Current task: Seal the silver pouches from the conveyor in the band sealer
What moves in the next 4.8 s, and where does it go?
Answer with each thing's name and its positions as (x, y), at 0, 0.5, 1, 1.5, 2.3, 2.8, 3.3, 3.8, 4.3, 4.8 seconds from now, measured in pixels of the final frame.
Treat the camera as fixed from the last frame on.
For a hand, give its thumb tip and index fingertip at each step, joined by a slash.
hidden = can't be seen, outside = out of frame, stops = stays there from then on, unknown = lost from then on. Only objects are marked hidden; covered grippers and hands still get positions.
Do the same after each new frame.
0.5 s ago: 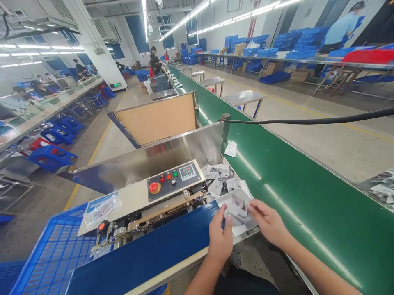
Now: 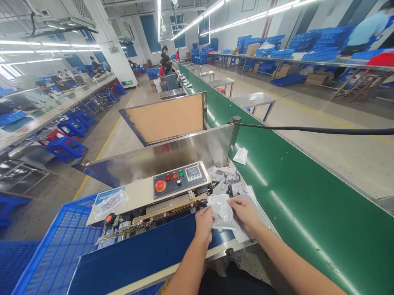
silver pouch: (222, 211) (193, 222) (193, 222) (193, 222) (193, 222) hidden hidden hidden hidden hidden
silver pouch: hidden (238, 184) (231, 202) (232, 216) (192, 220) (192, 220) (192, 220) (192, 220) hidden hidden
silver pouch: (240, 156) (240, 156) (240, 156) (240, 156) (240, 156) (254, 174) (261, 184) (261, 174) (241, 220) (229, 218)
left hand: (215, 203)/(216, 209) (182, 223)/(179, 222) (231, 206)/(230, 200) (226, 208)/(231, 213) (175, 223)/(174, 224) (185, 243)/(184, 244) (214, 219)/(218, 223) (225, 221)/(229, 222) (233, 218)/(237, 214) (218, 208)/(222, 215)

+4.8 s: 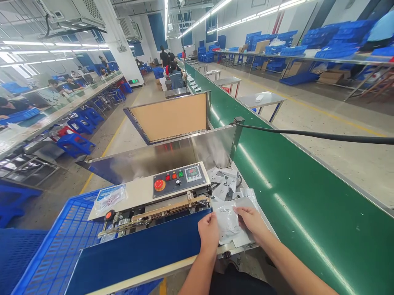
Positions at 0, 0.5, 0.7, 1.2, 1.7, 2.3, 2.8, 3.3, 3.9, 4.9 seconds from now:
silver pouch: (227, 221) (203, 219) (190, 224) (190, 224) (190, 224) (190, 224) hidden hidden hidden hidden
silver pouch: (249, 194) (249, 194) (253, 197) (258, 190) (232, 223) (199, 221) (166, 231) (166, 231) (166, 231) hidden
silver pouch: hidden hidden hidden hidden hidden hidden (234, 169) (241, 222) (224, 215) (173, 227)
left hand: (217, 210)/(220, 217) (193, 210)/(195, 213) (175, 222)/(174, 222) (214, 223)/(216, 219) (222, 210)/(224, 223) (187, 212)/(191, 216) (194, 232)/(198, 230) (235, 219)/(235, 223) (218, 204)/(220, 210) (172, 236)/(177, 234)
right hand: (231, 207)/(236, 217) (216, 199)/(218, 205) (248, 187)/(248, 189) (263, 191)/(261, 191) (237, 208)/(239, 215) (216, 193)/(218, 197) (239, 170)/(238, 171) (241, 209)/(244, 217) (230, 205)/(234, 212) (219, 178)/(219, 178)

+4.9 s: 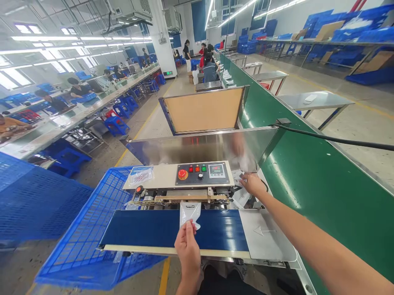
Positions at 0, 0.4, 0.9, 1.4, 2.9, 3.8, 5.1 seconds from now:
silver pouch: (239, 177) (261, 214) (254, 219) (249, 223) (163, 219) (163, 219) hidden
silver pouch: hidden hidden hidden hidden (264, 215) (234, 219) (148, 219)
left hand: (189, 222)/(192, 221) (239, 216)/(240, 210) (258, 135)/(251, 131) (240, 204)/(236, 207) (235, 212)/(231, 202) (227, 206)/(227, 209) (247, 218)/(252, 223)
right hand: (241, 180)/(242, 180) (267, 202)/(270, 204) unknown

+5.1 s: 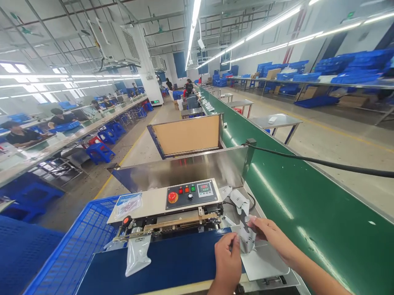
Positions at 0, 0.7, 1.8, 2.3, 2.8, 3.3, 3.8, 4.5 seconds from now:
silver pouch: (244, 234) (225, 236) (156, 249) (156, 249) (156, 249) hidden hidden hidden
silver pouch: hidden hidden (250, 234) (244, 234) (232, 233) (199, 243) stops
silver pouch: hidden hidden (241, 205) (241, 205) (241, 205) (241, 206) (242, 218) (240, 237)
left hand: (238, 235)/(245, 240) (217, 225)/(217, 229) (243, 241)/(243, 229) (237, 233)/(243, 237) (223, 223)/(224, 229) (183, 242)/(182, 240) (233, 233)/(231, 221) (232, 224)/(235, 239)
right hand: (247, 219)/(252, 233) (231, 225)/(234, 232) (249, 220)/(254, 224) (249, 234)/(250, 243) (235, 224)/(240, 231) (242, 212)/(245, 213) (251, 209)/(258, 212) (248, 225)/(251, 233)

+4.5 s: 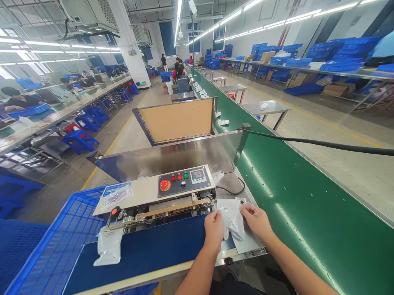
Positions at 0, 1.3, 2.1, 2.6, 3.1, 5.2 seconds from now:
silver pouch: (231, 219) (151, 237) (151, 237) hidden hidden hidden
silver pouch: hidden (240, 200) (237, 227) (216, 218) (184, 228) hidden
silver pouch: hidden hidden hidden hidden (217, 204) (175, 228)
left hand: (223, 208)/(225, 221) (217, 221)/(222, 223) (227, 218)/(231, 223) (208, 211)/(210, 214) (172, 236)/(173, 233) (173, 243)/(175, 242)
right hand: (238, 207)/(240, 214) (242, 200)/(249, 201) (238, 219)/(238, 224) (219, 206)/(223, 212) (220, 204)/(224, 201) (221, 175)/(224, 179)

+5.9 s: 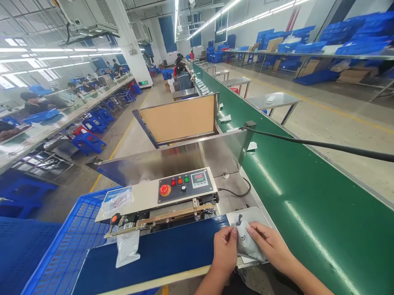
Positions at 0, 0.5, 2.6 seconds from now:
silver pouch: (246, 238) (223, 224) (105, 228)
silver pouch: (252, 146) (252, 146) (254, 184)
left hand: (237, 226)/(241, 233) (215, 214)/(218, 219) (227, 221)/(229, 220)
right hand: (247, 227)/(246, 234) (227, 207)/(234, 218) (269, 189)/(270, 191)

